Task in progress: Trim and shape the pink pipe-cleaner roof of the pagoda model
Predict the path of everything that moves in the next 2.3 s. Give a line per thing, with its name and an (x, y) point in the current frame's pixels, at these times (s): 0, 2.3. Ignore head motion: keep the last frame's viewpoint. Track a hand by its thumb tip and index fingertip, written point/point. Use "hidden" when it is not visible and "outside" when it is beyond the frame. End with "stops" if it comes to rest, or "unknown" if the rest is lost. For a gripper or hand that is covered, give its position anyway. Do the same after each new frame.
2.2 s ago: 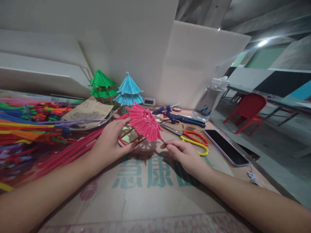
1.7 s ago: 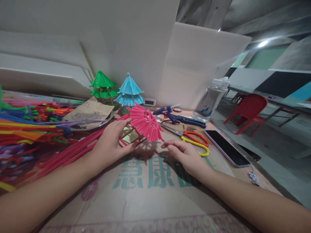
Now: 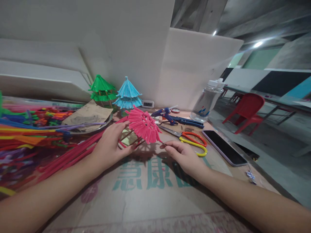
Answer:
left hand: (135, 143)/(132, 126) (139, 143)/(136, 131)

